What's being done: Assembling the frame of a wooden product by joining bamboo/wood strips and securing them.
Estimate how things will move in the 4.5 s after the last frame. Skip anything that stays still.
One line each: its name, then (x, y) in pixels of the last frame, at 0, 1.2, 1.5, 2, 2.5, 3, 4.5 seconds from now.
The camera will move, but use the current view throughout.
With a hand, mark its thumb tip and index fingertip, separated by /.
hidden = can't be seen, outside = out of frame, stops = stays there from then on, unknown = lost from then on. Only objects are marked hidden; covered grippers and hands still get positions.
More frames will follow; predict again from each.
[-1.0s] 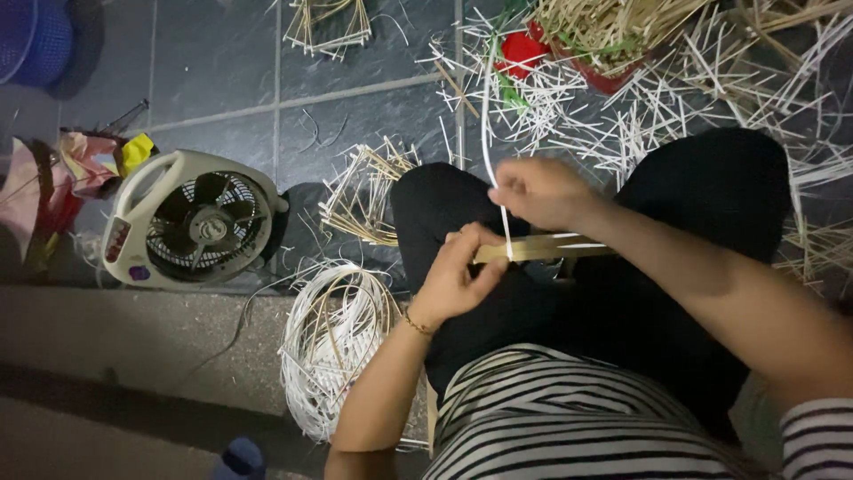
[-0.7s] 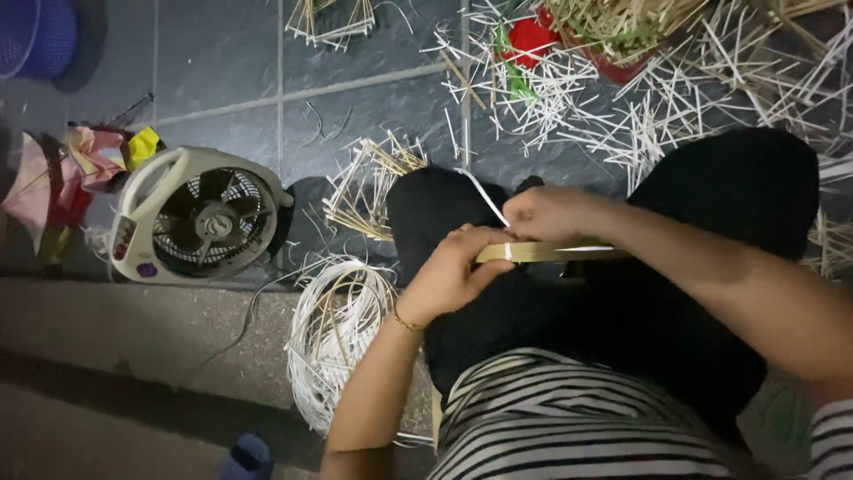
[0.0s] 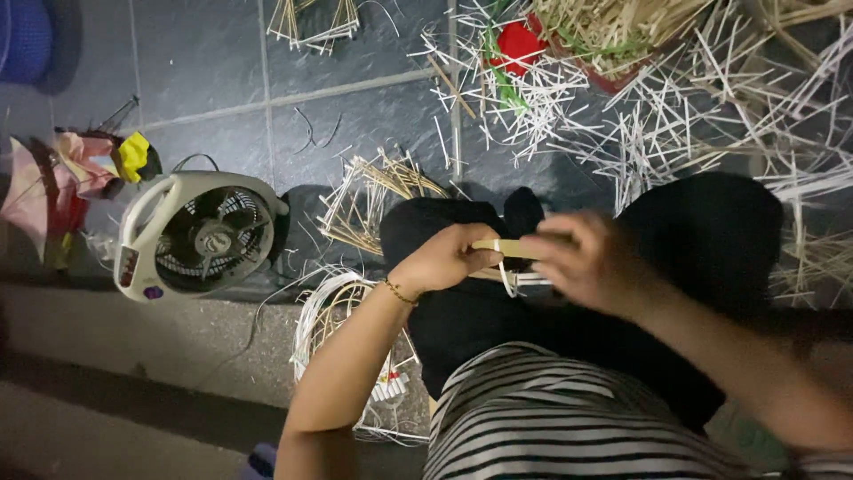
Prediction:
bent bamboo frame with white bindings: (530, 249) (542, 269) (542, 271) (534, 265) (536, 279) (535, 270) (607, 202)
thin white binding strip: (507, 277) (521, 224) (504, 200) (513, 273) (523, 266) (534, 210) (491, 199)
left hand: (497, 256)/(495, 253) (506, 286)/(511, 265) (505, 289)/(503, 254) (505, 274)/(516, 257) (508, 290)/(518, 271) (504, 286)/(513, 263) (462, 202)/(475, 199)
right hand: (528, 269)/(525, 254) (518, 213)/(523, 227) (502, 233)/(511, 242) (530, 302)/(515, 294) (517, 254)/(522, 253) (522, 248)/(533, 249) (565, 198)/(560, 187)

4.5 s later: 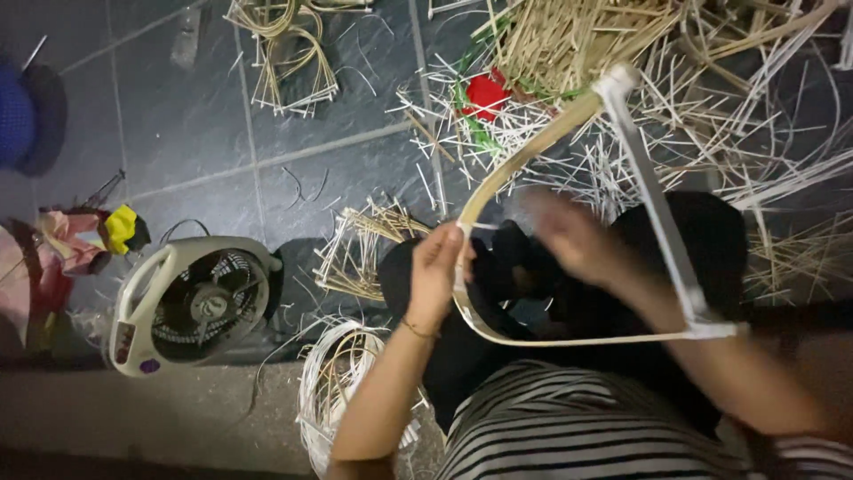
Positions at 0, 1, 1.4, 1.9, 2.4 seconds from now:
bent bamboo frame with white bindings: (586, 220) (519, 199) (506, 195) (495, 188) (518, 172)
left hand: (453, 232)/(465, 228) (482, 241)/(503, 245) (486, 248)/(502, 254) (496, 258)/(502, 262) (489, 232)/(508, 228)
right hand: (548, 220)/(542, 210) (511, 242)/(509, 218) (506, 242)/(506, 225) (507, 238)/(512, 228) (509, 276)/(507, 257)

